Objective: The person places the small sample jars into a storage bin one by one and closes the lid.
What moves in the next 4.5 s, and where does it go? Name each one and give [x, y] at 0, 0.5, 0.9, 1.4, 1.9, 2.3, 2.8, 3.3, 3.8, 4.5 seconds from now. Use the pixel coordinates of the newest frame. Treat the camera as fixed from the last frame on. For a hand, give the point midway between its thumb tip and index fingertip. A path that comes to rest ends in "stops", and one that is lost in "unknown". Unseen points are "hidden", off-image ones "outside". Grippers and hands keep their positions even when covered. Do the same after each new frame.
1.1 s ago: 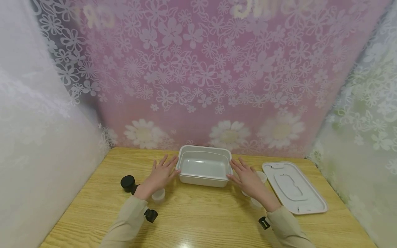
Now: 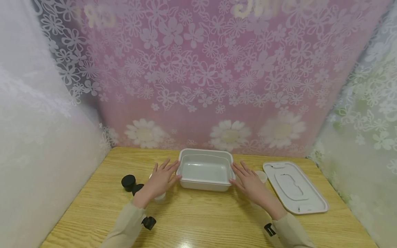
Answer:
white plastic storage bin: [206, 170] [205, 174] [206, 178] [206, 182] stops
right hand: [235, 173] [235, 177] [236, 182] [237, 186] [238, 187] [238, 181] [234, 180] stops

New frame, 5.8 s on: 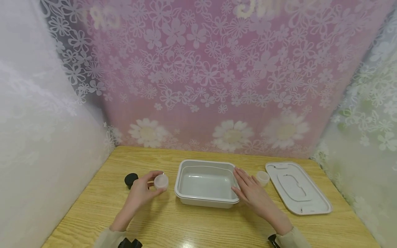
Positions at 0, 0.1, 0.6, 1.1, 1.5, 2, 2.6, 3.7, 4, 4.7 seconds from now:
translucent sample jar: [161, 183] [162, 181] [173, 173] [192, 169] [206, 172] [218, 181] [223, 190] [225, 194] stops
left hand: [169, 180] [169, 179] [181, 170] [200, 167] [214, 170] [225, 181] [231, 191] [233, 182] [229, 173] [212, 161]

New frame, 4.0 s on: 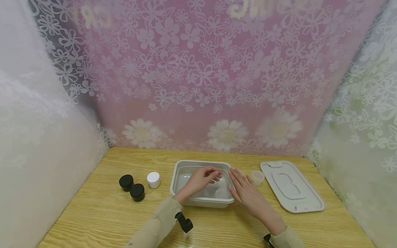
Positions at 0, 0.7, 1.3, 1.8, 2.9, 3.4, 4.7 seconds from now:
black sample jar: [138, 192] [138, 192] [138, 192] [138, 192] [137, 192] [137, 191] [157, 172]
left hand: [224, 173] [207, 161] [175, 156] [154, 163] [144, 188] [144, 189] [165, 170]

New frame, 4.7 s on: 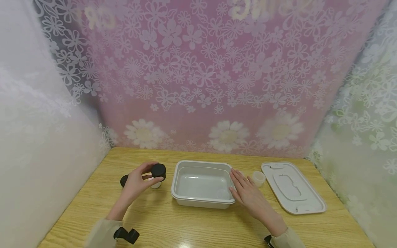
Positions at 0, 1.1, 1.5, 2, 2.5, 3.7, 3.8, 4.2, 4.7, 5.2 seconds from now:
black sample jar: [158, 172] [194, 174] [202, 181] [207, 188] [209, 193] stops
left hand: [166, 171] [201, 173] [209, 180] [213, 189] [215, 192] [206, 166] [204, 164] [190, 160] [167, 157] [143, 156]

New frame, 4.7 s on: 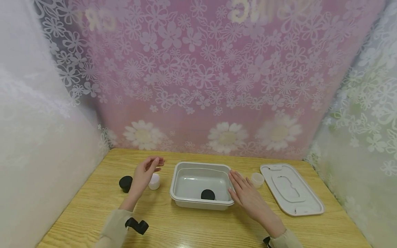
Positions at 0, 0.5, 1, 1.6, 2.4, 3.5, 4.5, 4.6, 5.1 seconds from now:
black sample jar: [125, 183] [125, 183] [125, 183] [127, 183] [130, 178] [155, 169] [184, 173] [186, 175] [193, 187]
left hand: [166, 158] [142, 157] [131, 167] [133, 180] [136, 174] [161, 167] [190, 171] [192, 173] [198, 186]

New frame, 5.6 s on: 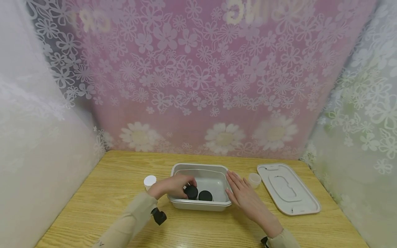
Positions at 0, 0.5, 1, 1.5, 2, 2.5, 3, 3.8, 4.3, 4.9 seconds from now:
white sample jar: [150, 182] [150, 182] [150, 182] [150, 182] [150, 182] [150, 182] [150, 182] [150, 179] [155, 171] [170, 169]
left hand: [195, 192] [200, 195] [201, 180] [193, 166] [176, 159] [160, 162] [155, 174] [158, 178] [163, 170] [178, 168]

